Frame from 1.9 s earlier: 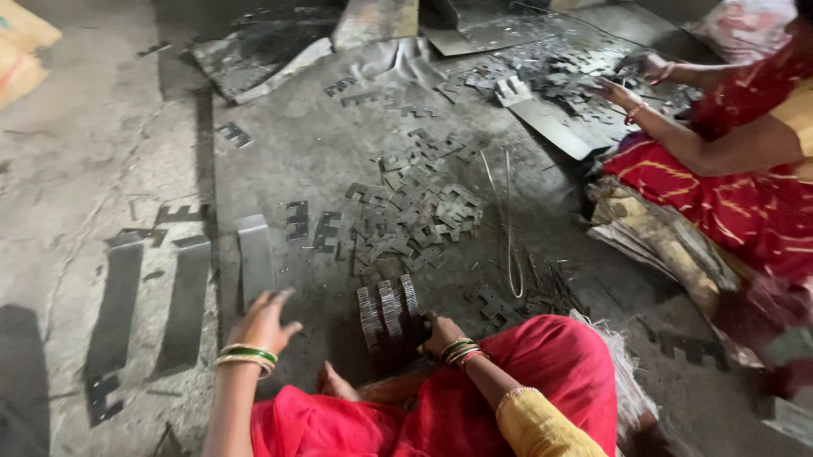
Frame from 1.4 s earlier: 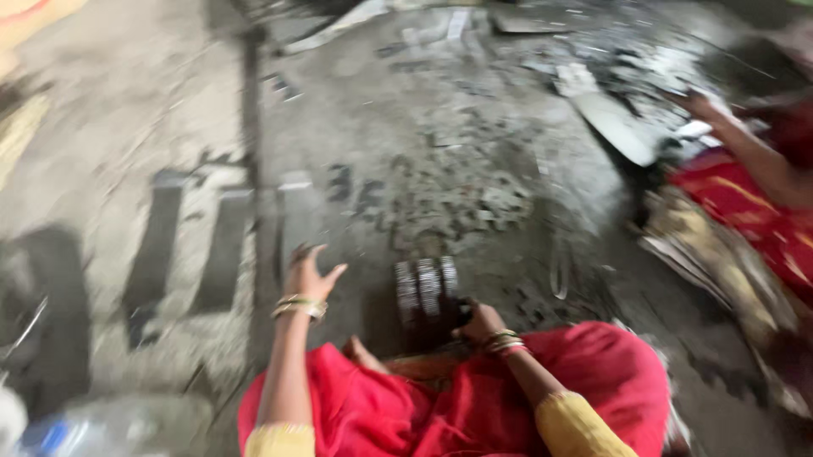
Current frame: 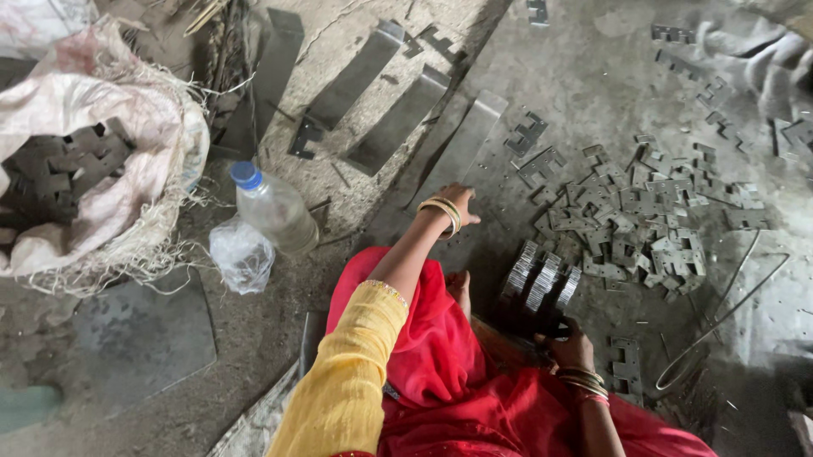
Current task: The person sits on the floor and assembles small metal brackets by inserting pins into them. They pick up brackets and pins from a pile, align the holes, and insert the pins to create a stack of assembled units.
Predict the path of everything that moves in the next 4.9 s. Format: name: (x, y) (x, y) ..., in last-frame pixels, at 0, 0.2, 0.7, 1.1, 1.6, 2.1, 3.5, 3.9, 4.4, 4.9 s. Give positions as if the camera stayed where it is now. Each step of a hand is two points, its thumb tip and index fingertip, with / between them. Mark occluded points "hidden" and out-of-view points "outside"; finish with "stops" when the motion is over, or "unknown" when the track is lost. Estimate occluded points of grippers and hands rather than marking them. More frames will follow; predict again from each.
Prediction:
long twisted wire rod: hidden hidden hidden hidden hidden hidden outside outside (610, 115) (598, 126)
left hand: (476, 222)/(469, 197) (484, 200)/(474, 179) (133, 189)/(85, 196) (235, 175)/(231, 183) (235, 163)/(233, 173) (234, 146)/(234, 158) outside/(298, 1) outside (437, 174)/(445, 158) (498, 237)/(499, 237)
right hand: (539, 334)/(560, 317) (539, 334)/(560, 316) (537, 331)/(561, 312) (539, 342)/(562, 328) (542, 346)/(566, 332) (538, 344)/(561, 330) (536, 348)/(560, 336) (538, 349)/(562, 334) (532, 345)/(556, 332) (540, 346)/(565, 334)

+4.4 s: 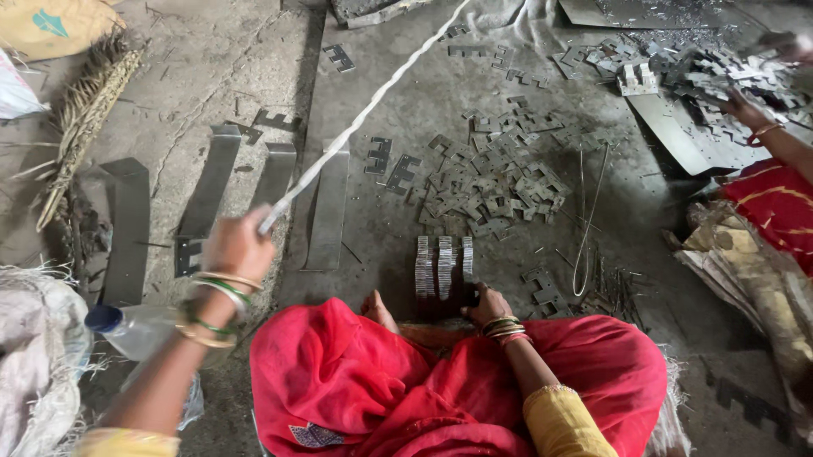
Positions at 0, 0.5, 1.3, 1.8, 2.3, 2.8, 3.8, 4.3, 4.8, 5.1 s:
long twisted wire rod: (361, 118) (370, 128) (458, 187) (471, 205) (567, 88) (602, 73) (591, 123) (575, 115) (576, 181) (529, 131)
left hand: (267, 226)/(268, 211) (360, 244)/(359, 243) (452, 283)/(462, 280) (370, 238)/(370, 244) (389, 250)/(388, 252) (393, 255)/(391, 258) (403, 243)/(399, 246) (402, 242)/(398, 245) (400, 250)/(395, 254) (398, 249)/(392, 250)
right hand: (464, 309)/(476, 288) (466, 306)/(480, 284) (494, 273)/(466, 279) (500, 280)/(502, 260) (550, 153)/(559, 149) (581, 128)/(583, 129) (579, 204)/(584, 194) (580, 182)/(577, 177) (647, 290)/(642, 269) (572, 220)/(565, 197)

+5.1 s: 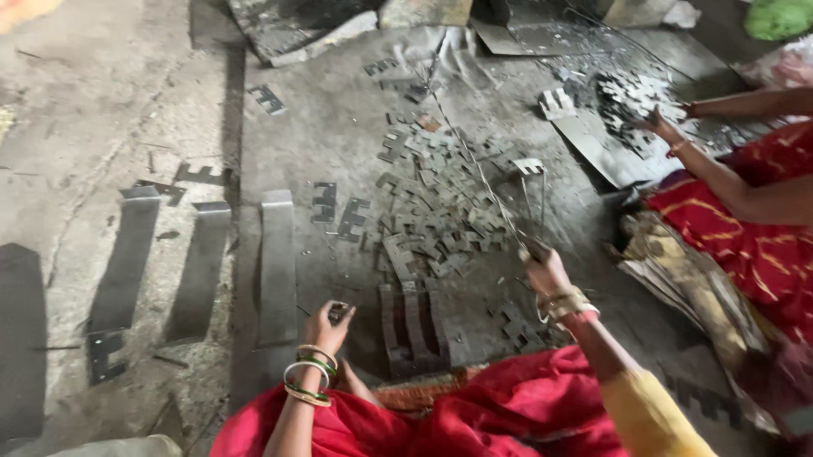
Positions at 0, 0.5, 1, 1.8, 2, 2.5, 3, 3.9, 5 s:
long twisted wire rod: (478, 171) (440, 150) (509, 222) (481, 157) (516, 238) (523, 267) (372, 187) (508, 241) (544, 244)
right hand: (526, 260)/(518, 236) (482, 208)/(480, 196) (592, 333)/(586, 310) (532, 237)/(530, 233) (594, 340)/(582, 321) (611, 403)/(606, 390) (461, 302)/(456, 278) (612, 359)/(603, 338) (601, 350)/(593, 326)

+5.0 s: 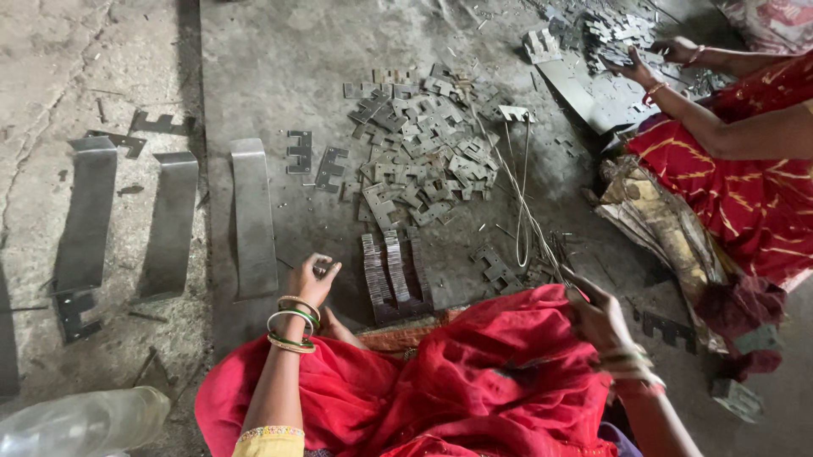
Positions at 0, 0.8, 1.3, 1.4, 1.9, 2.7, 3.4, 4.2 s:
long twisted wire rod: (521, 197) (481, 189) (463, 203) (480, 235) (386, 168) (472, 249) (459, 190) (511, 228)
right hand: (572, 296)/(566, 274) (546, 311)/(541, 292) (549, 333)/(543, 318) (573, 364)/(569, 345) (470, 279)/(466, 262) (581, 362)/(576, 342) (558, 300)/(551, 283) (621, 329)/(607, 313)

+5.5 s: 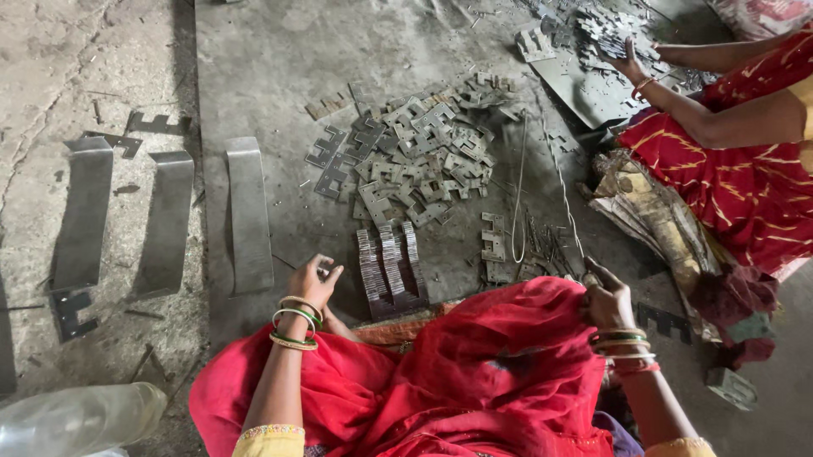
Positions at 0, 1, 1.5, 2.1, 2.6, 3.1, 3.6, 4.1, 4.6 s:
long twisted wire rod: (560, 178) (486, 203) (438, 255) (259, 256) outside outside outside (21, 268) (71, 210)
stack of E-shaped metal plates: (390, 269) (390, 269) (390, 269) (390, 269) (390, 269) (390, 269) (390, 269) (390, 269) (384, 248)
left hand: (341, 268)/(330, 263) (346, 275)/(333, 270) (439, 295)/(437, 285) (249, 358)/(265, 347) outside outside outside (372, 290)/(353, 228) (368, 289)/(357, 239)
right hand: (587, 277)/(586, 260) (551, 316)/(549, 292) (465, 327)/(461, 313) (500, 317)/(500, 288) (486, 321)/(484, 296) (484, 320)/(481, 296) (480, 325)/(477, 301) (426, 285)/(424, 252) (383, 269)/(381, 232)

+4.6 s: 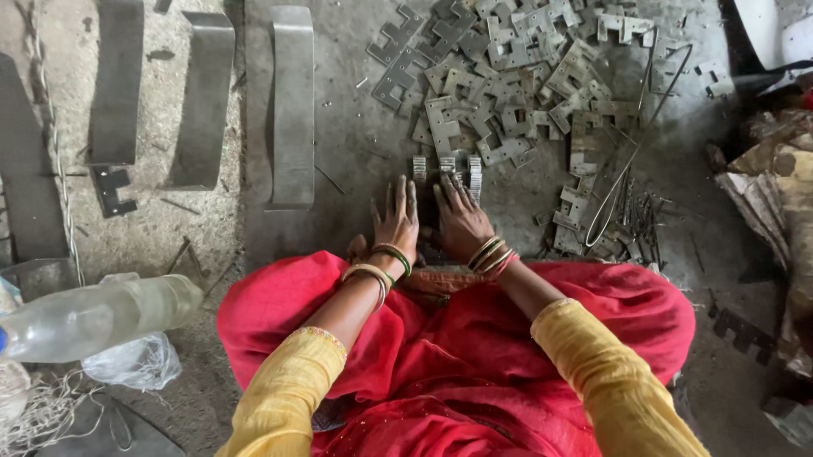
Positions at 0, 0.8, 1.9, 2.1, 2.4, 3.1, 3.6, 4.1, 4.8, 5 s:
stack of E-shaped metal plates: (437, 197) (435, 198) (429, 227) (437, 211) (434, 199) (426, 203) (288, 97) (295, 74) stops
smaller stack of E-shaped metal plates: hidden hidden hidden hidden hidden hidden (341, 159) (341, 159) (398, 194) (369, 180)
metal strip with bent end: (292, 108) (292, 108) (292, 108) (300, 111) (290, 112) (324, 147) (316, 168) (324, 159) (321, 172) (326, 167)
left hand: (409, 239)/(407, 182) (405, 232)/(408, 171) (360, 210)/(348, 176) (307, 211)/(306, 204) (316, 221)/(317, 218) (340, 261)/(343, 252) (347, 266)/(347, 257) (354, 255)/(353, 251) stops
right hand: (431, 226)/(438, 179) (442, 248)/(442, 181) (431, 248)/(438, 200) (435, 246)/(455, 188) (426, 243)/(448, 184) (402, 237)/(421, 218) (305, 127)/(297, 74) (386, 162)/(388, 87) (430, 222)/(437, 196) (396, 194)/(406, 182)

